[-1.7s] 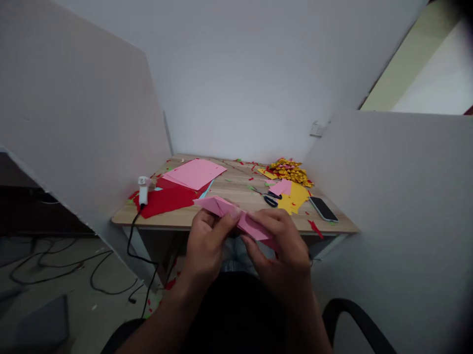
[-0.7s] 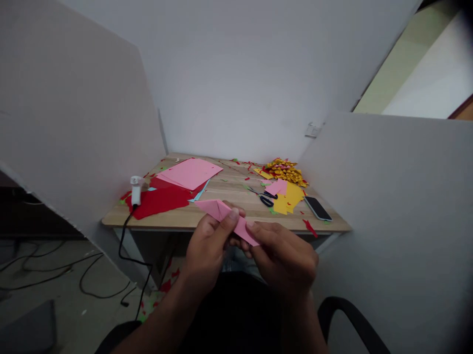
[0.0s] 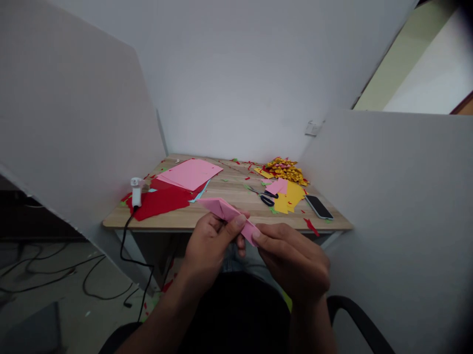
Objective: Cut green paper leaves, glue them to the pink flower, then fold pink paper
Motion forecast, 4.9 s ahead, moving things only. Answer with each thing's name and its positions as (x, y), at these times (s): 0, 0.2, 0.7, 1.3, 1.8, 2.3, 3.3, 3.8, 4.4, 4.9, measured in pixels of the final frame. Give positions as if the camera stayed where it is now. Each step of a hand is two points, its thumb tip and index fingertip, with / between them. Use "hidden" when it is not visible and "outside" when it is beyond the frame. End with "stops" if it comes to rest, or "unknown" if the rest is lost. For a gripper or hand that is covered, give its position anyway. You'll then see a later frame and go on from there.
folded pink paper: (235, 218) (232, 220) (231, 229) (233, 227) (230, 242) (241, 219) (242, 213) stops
left hand: (249, 217)/(245, 221) (255, 226)/(244, 225) (249, 226)/(233, 220) (230, 205)/(231, 213) (243, 209)/(245, 228) (250, 210)/(257, 204) (239, 214)/(237, 212) (237, 212)/(235, 214) (235, 215)/(232, 214) (235, 210)/(239, 207)
right hand: (255, 244)/(246, 238) (255, 248)/(243, 244) (260, 249)/(258, 220) (254, 239)/(249, 242) (254, 232)/(248, 220) (250, 214)/(251, 206) (249, 214)/(249, 212) stops

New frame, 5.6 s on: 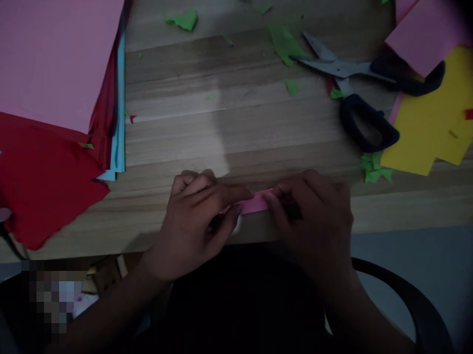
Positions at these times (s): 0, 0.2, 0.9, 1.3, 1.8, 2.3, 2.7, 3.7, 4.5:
folded pink paper: (253, 203) (253, 202) (254, 199) (250, 198) (239, 203) (254, 196) (252, 197) (241, 191) (236, 217)
left hand: (237, 206)/(249, 198) (237, 204)/(246, 199) (236, 204)/(244, 204) (239, 228)/(260, 208) (200, 224)/(214, 216) (244, 242)/(268, 220) (245, 241)/(274, 223) (235, 237)/(255, 221) (229, 228)/(227, 198)
right hand: (269, 190)/(277, 202) (270, 189)/(277, 202) (266, 189)/(276, 197) (267, 190)/(276, 198) (267, 191)/(276, 199) (282, 194)/(290, 202) (280, 194)/(290, 204) (292, 200)/(294, 179) (277, 232)/(292, 202)

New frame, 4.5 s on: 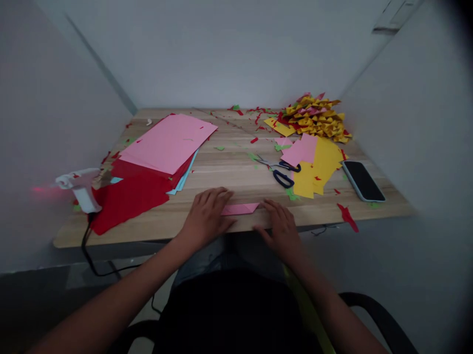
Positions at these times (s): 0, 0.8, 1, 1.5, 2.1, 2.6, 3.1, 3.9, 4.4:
folded pink paper: (235, 209) (231, 204) (223, 188) (227, 143) (233, 150) (229, 149) (229, 147) (238, 151) (238, 153)
left hand: (231, 217)/(232, 198) (236, 152)/(236, 157) (225, 143)/(226, 149) (221, 139)/(226, 148) (231, 147)/(226, 153) (226, 146)/(224, 150) (232, 153)/(226, 145) (229, 149)/(227, 146) (229, 149)/(226, 152)
right hand: (256, 225)/(260, 205) (241, 202)/(239, 192) (234, 189)/(236, 189) (232, 145)/(235, 153) (234, 148)/(235, 154) (232, 149)/(236, 154) (230, 149)/(233, 155) (236, 147)/(242, 151) (232, 153)/(237, 154)

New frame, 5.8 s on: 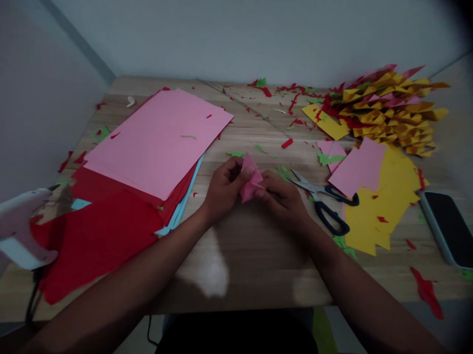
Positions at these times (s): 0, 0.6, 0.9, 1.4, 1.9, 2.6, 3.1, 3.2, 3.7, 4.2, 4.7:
folded pink paper: (251, 178) (257, 188) (254, 183) (254, 188) (255, 189) (255, 186) (257, 190) (258, 190) (260, 192) (257, 195) (251, 190)
left hand: (258, 168)/(251, 173) (260, 173)/(256, 189) (253, 164)/(245, 188) (254, 171)/(259, 178) (257, 170)/(263, 180) (259, 172)/(258, 170) (260, 174)/(261, 180) (260, 174)/(262, 181) (261, 175)/(267, 181) (257, 173)/(260, 183) (248, 164)/(246, 185)
right hand: (255, 193)/(251, 199) (261, 181)/(266, 175) (258, 185)/(265, 176) (255, 183)/(260, 180) (255, 184)/(264, 177) (259, 180)/(259, 179) (259, 180)/(258, 181) (259, 180)/(259, 182) (258, 179)/(265, 189) (255, 183)/(264, 193) (252, 189)/(255, 188)

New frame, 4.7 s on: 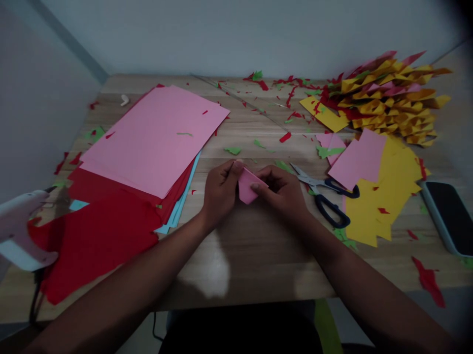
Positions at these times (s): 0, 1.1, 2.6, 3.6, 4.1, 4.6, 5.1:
folded pink paper: (249, 185) (246, 184) (261, 173) (261, 185) (262, 169) (261, 164) (262, 176)
left hand: (245, 159)/(244, 181) (240, 153)/(232, 179) (271, 185)/(250, 203) (249, 165)/(240, 191) (244, 161)/(236, 182) (246, 160)/(232, 188) (254, 170)/(244, 191)
right hand: (250, 184)/(254, 184) (237, 187)/(250, 210) (273, 166)/(277, 194) (267, 171)/(277, 197) (267, 168)/(275, 194) (266, 167)/(270, 195) (272, 167)/(272, 198)

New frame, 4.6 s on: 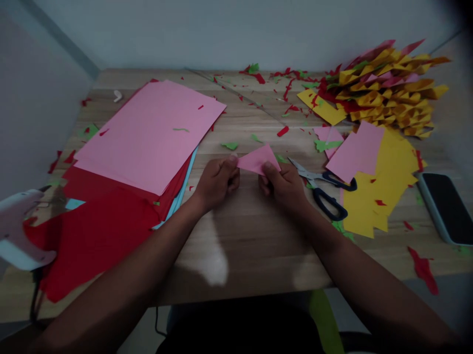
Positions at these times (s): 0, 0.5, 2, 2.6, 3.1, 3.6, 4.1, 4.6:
folded pink paper: (258, 160) (260, 172) (253, 179) (254, 170) (256, 170) (250, 172) (252, 176) (254, 169)
left hand: (243, 156)/(230, 185) (251, 166)/(241, 188) (252, 177)/(246, 191) (254, 170)/(249, 180) (246, 167)/(251, 173) (241, 159)/(238, 168) (239, 155)/(234, 177) (246, 163)/(240, 177)
right hand: (263, 163)/(268, 191) (269, 162)/(270, 194) (255, 175)/(260, 197) (251, 175)/(254, 188) (263, 162)/(271, 180) (256, 172)/(264, 175) (261, 162)/(271, 184) (255, 173)/(259, 187)

